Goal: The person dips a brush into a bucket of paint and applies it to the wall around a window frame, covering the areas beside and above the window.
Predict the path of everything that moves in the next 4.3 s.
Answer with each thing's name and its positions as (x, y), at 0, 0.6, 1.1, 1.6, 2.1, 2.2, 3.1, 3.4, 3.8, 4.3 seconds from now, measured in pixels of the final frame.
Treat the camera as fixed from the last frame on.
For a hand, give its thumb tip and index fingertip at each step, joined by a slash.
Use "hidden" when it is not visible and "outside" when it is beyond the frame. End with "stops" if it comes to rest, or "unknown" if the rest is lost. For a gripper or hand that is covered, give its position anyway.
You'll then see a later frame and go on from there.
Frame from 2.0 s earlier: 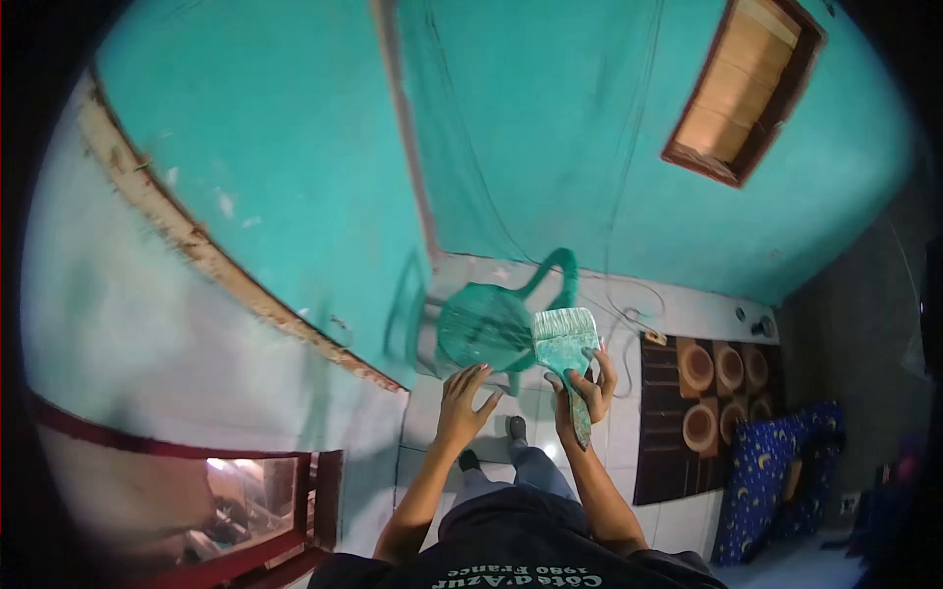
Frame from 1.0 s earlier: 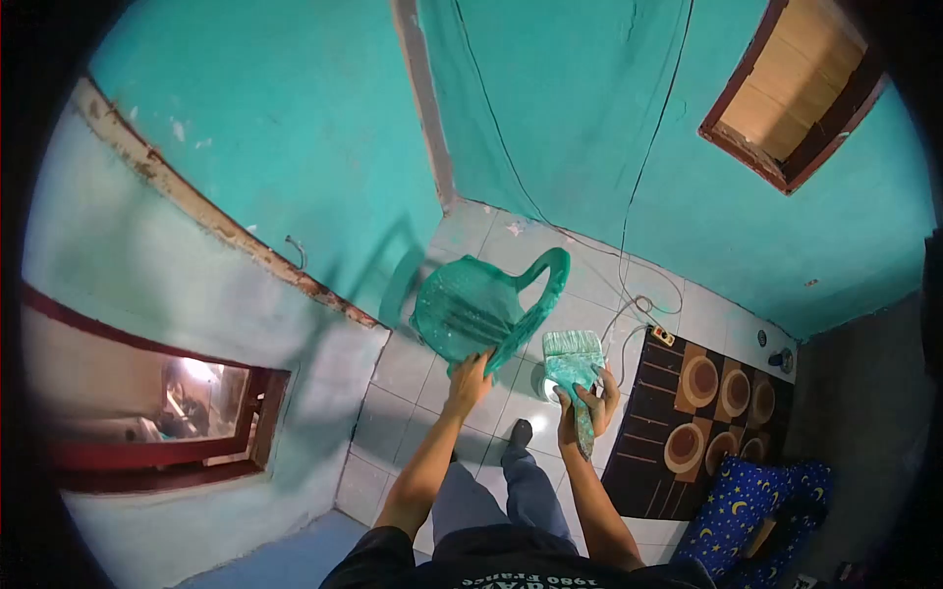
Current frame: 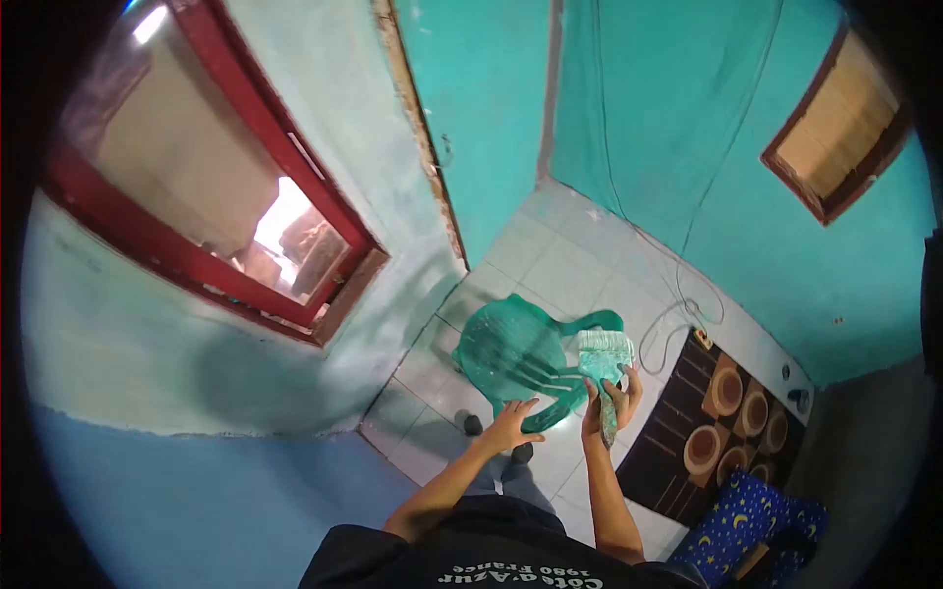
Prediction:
wide green paint brush: (604, 371) (392, 265) (330, 82) hidden hidden hidden hidden hidden hidden hidden
left hand: (542, 435)/(535, 396) (319, 312)/(303, 281) (257, 174)/(242, 154) unknown
right hand: (585, 378)/(603, 381) (375, 279)/(397, 276) (325, 105)/(332, 90) unknown

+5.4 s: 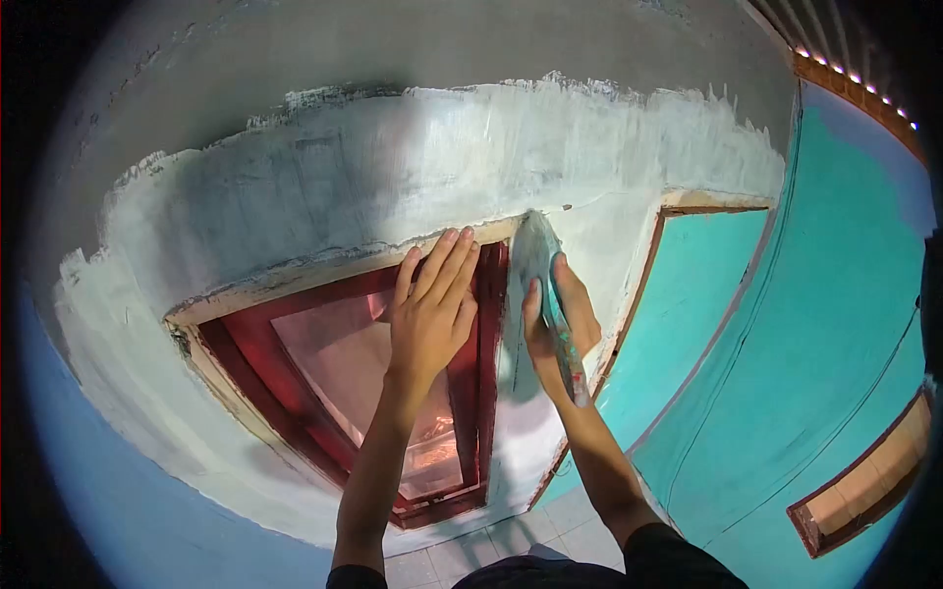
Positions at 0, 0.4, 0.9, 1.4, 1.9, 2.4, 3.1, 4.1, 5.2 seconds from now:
wide green paint brush: (551, 292) (557, 322) (546, 296) (560, 304) (543, 328) (539, 350) (543, 330) (535, 409) (563, 306)
left hand: (462, 286)/(474, 241) (463, 287)/(476, 241) (462, 285)/(474, 241) (464, 286)/(475, 240) (462, 286)/(474, 240) (458, 289)/(470, 242) (459, 293)/(470, 246) (478, 341)/(480, 296) (481, 359)/(495, 318)
right hand: (539, 276)/(562, 254) (540, 315)/(553, 281) (529, 287)/(551, 248) (547, 292)/(571, 255) (523, 325)/(541, 283) (525, 340)/(540, 310) (527, 315)/(543, 287) (522, 401)/(526, 374) (547, 302)/(561, 265)

